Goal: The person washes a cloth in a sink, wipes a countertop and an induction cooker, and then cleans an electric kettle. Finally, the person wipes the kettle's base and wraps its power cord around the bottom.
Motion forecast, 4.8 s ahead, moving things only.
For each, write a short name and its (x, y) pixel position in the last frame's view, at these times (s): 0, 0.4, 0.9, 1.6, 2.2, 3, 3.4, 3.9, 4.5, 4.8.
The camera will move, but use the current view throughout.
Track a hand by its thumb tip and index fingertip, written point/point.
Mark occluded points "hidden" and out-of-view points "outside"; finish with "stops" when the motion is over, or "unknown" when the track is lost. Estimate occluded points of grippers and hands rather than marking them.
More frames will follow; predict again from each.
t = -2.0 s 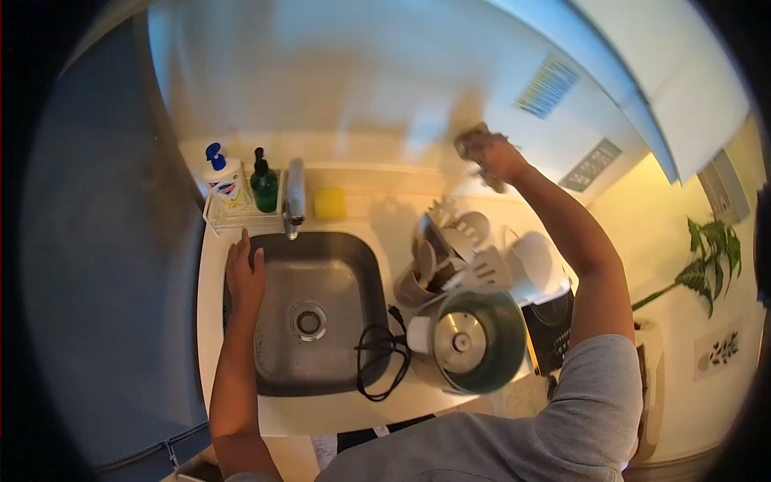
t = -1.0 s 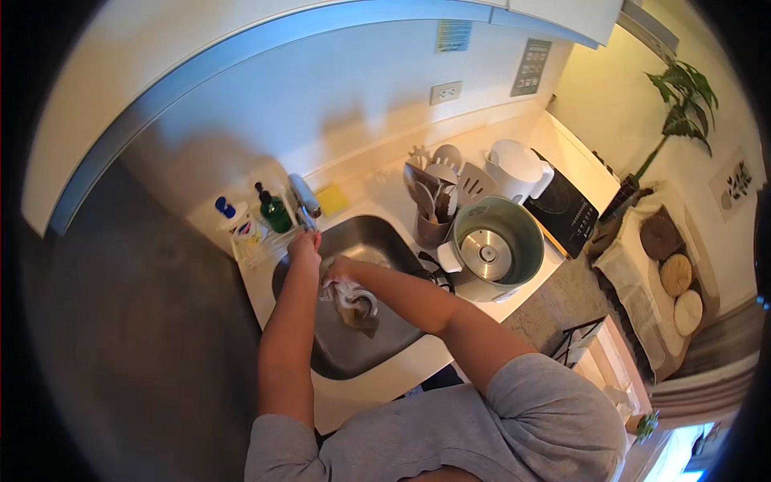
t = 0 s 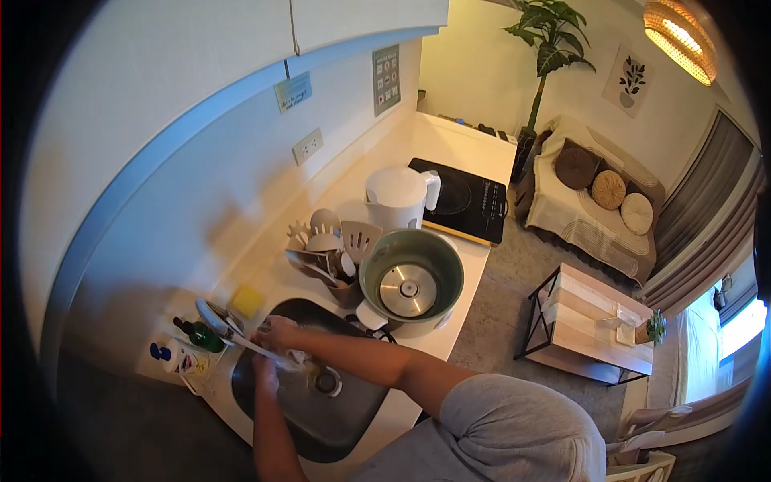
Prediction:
beige cleaning cloth: (294, 357) (286, 377) (310, 384) (293, 384) (308, 380) (308, 382) (313, 382) (310, 371) (300, 385) (310, 391)
left hand: (270, 346)/(271, 340) (265, 364)/(275, 356) (280, 365)/(290, 361) (286, 371)/(299, 366) (289, 378)/(295, 378) (293, 365)/(305, 360) (291, 370)/(300, 366) (305, 358)/(287, 340) (281, 382)/(285, 369) (289, 374)/(297, 366)
right hand: (256, 337)/(265, 330) (268, 366)/(273, 365) (277, 352)/(286, 355) (282, 381)/(288, 380) (298, 352)/(306, 351) (286, 361)/(294, 363) (287, 355)/(296, 356) (280, 350)/(287, 353) (286, 361)/(292, 367) (283, 375)/(288, 388)

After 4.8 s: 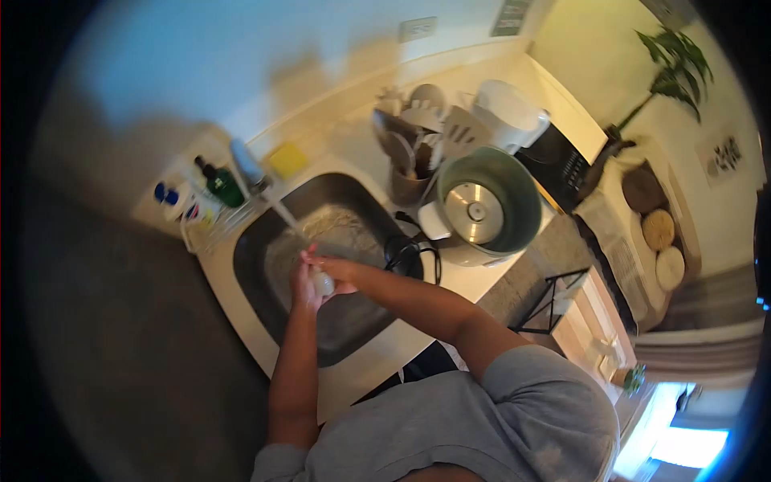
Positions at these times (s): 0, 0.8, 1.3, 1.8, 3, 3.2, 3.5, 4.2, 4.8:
beige cleaning cloth: (322, 282) (315, 288) (316, 294) (341, 313) (622, 243) (600, 194) (532, 151) (564, 140) (567, 122)
black induction cooker: (555, 164) (555, 164) (555, 164) (555, 164) (555, 164) (555, 164) (555, 164) (562, 159) (557, 191)
left hand: (305, 255)/(316, 248) (304, 258)/(304, 249) (302, 268)/(310, 269) (267, 183)/(275, 193) (617, 248)/(608, 243) (559, 218)/(542, 206) (532, 200)/(513, 197) (573, 192)/(554, 196) (580, 224)/(561, 229)
right hand: (301, 254)/(298, 271) (308, 300)/(310, 296) (310, 304)/(319, 287) (344, 307)/(348, 301) (625, 241)/(618, 230) (600, 211)/(600, 186) (526, 164)/(520, 137) (558, 130)/(549, 127) (569, 127)/(562, 113)

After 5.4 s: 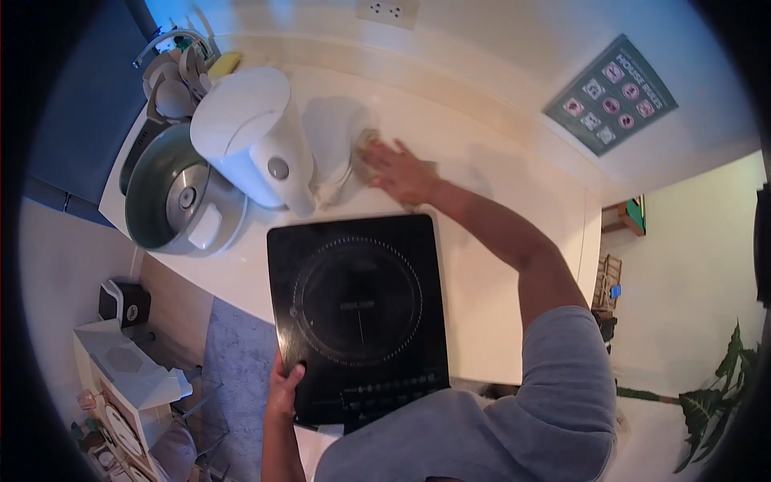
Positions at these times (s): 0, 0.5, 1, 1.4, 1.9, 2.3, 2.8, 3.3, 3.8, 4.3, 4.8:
beige cleaning cloth: (376, 163) (331, 92) (537, 168) (580, 278) (565, 202) (550, 179) (531, 118) (611, 195) (409, 94) (537, 122) (449, 110)
black induction cooker: (358, 318) (361, 311) (388, 295) (410, 283) (412, 282) (384, 285) (385, 286) (392, 285) (404, 285) (398, 285) (388, 285)
left hand: (304, 369)/(293, 343) (310, 365)/(287, 335) (336, 344)/(318, 317) (354, 314)/(336, 286) (352, 309)/(336, 284) (329, 321)/(313, 296) (328, 320)/(314, 295) (337, 321)/(321, 295) (347, 320)/(331, 292) (343, 322)/(328, 298) (337, 320)/(322, 297)
right hand: (379, 178)/(369, 150) (316, 102)/(315, 84) (535, 175)/(544, 162) (575, 282)/(590, 276) (548, 193)/(562, 186) (543, 181)/(552, 168) (523, 125)/(519, 111) (613, 193)/(612, 188) (407, 100)/(402, 98) (545, 148)/(540, 123) (439, 131)/(435, 115)

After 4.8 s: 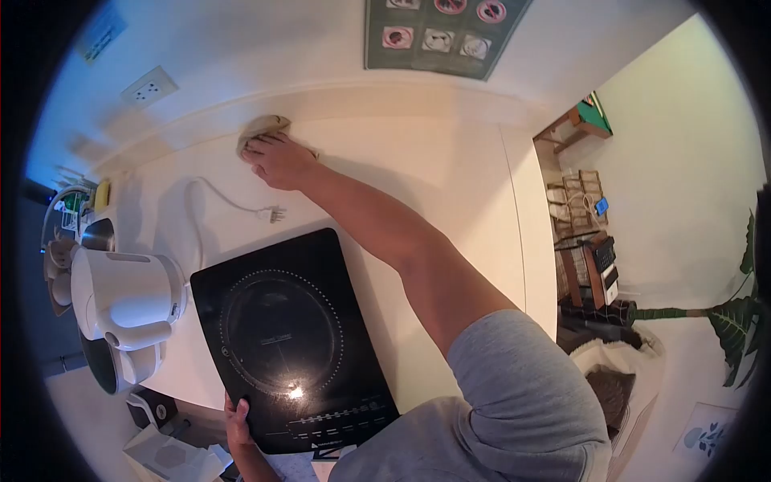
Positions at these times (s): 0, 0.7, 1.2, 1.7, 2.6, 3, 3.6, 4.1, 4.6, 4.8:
beige cleaning cloth: (264, 135) (434, 303) (460, 285) (459, 364) (495, 422) (535, 393) (349, 319) (372, 173) (467, 289) (464, 351)
black induction cooker: (289, 345) (324, 309) (363, 283) (379, 274) (406, 248) (407, 243) (403, 256) (394, 260) (409, 258) (411, 259)
left hand: (245, 403)/(236, 379) (234, 337)/(238, 319) (273, 297)/(283, 287) (294, 279)/(305, 274) (341, 276)/(338, 247) (342, 270)/(331, 247) (315, 354)/(290, 325) (315, 358)/(287, 334) (331, 357)/(326, 333) (333, 356)/(327, 330)
right hand: (263, 165)/(252, 150) (448, 346)/(434, 327) (486, 248)/(467, 240) (450, 317)/(429, 318) (521, 418)/(510, 411) (557, 395)/(545, 381) (340, 365)/(319, 338) (339, 142)/(354, 135) (484, 266)/(491, 247) (484, 331)/(502, 308)

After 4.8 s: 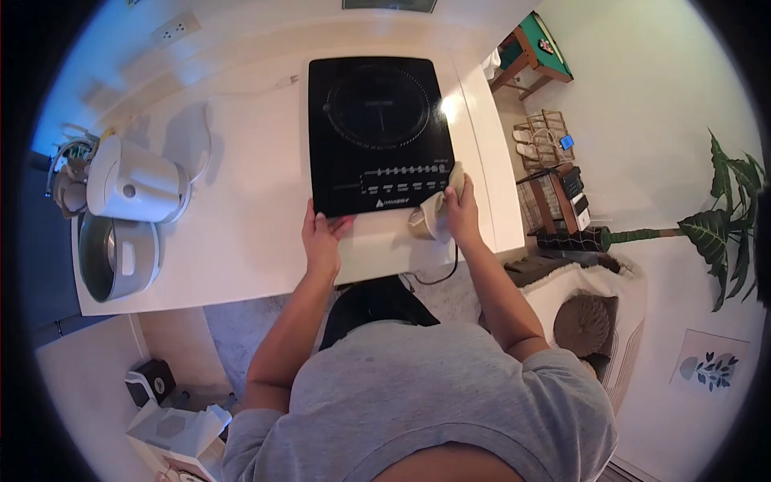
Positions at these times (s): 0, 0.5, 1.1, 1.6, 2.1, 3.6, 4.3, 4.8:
beige cleaning cloth: (435, 213) (332, 226) (229, 205) (415, 237) (445, 292) (433, 375) (540, 93) (507, 126)
left hand: (319, 214)/(313, 196) (249, 224)/(248, 211) (227, 338)/(218, 322) (295, 244)/(284, 224) (320, 197)/(289, 190) (357, 476)/(318, 463) (242, 145)/(243, 142) (306, 89)/(304, 91)
right hand: (448, 189)/(463, 175) (347, 256)/(333, 229) (221, 236)/(219, 205) (413, 261)/(414, 236) (441, 282)/(443, 278) (437, 364)/(422, 375) (530, 58)/(529, 71) (498, 111)/(512, 109)

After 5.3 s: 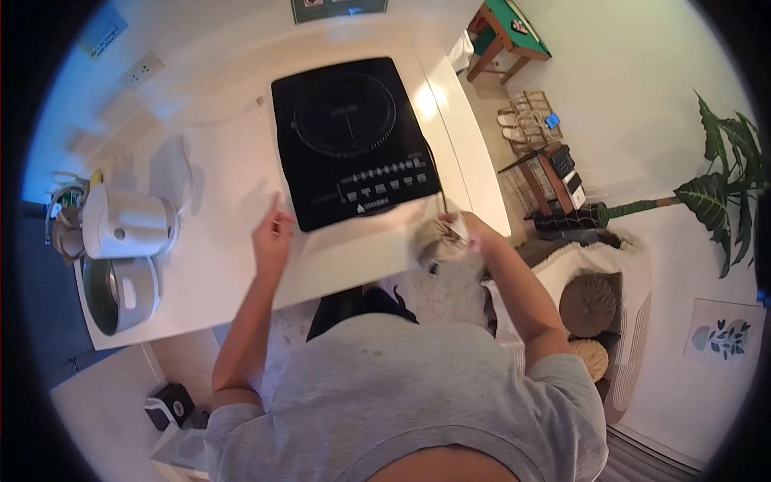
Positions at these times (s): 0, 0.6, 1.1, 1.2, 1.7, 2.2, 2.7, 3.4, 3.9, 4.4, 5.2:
beige cleaning cloth: (440, 241) (401, 254) (385, 253) (390, 254) (427, 204) (434, 198) (410, 220) (266, 230) (170, 243) (109, 221) (115, 235)
black induction cooker: (353, 140) (353, 140) (353, 140) (353, 140) (350, 137) (364, 120) stops
white electric kettle: (128, 223) (128, 223) (128, 223) (128, 223) (128, 223) (128, 223) (128, 223) (155, 226) (167, 214) (163, 219) (174, 220)
left hand: (288, 216)/(282, 197) (344, 238)/(343, 228) (340, 233)/(341, 224) (343, 233)/(344, 224) (286, 184)/(273, 174) (313, 159)/(298, 151) (157, 239)/(126, 273) (144, 292)/(112, 272) (153, 279)/(122, 260) (155, 282)/(127, 257) (164, 270)/(133, 256)
right hand: (443, 215)/(434, 222) (403, 237)/(399, 223) (382, 237)/(376, 224) (387, 236)/(383, 226) (429, 166)/(424, 171) (444, 160)/(432, 166) (396, 244)/(411, 216) (275, 255)/(267, 237) (161, 230)/(164, 205) (122, 267)/(114, 254) (125, 265)/(114, 263)

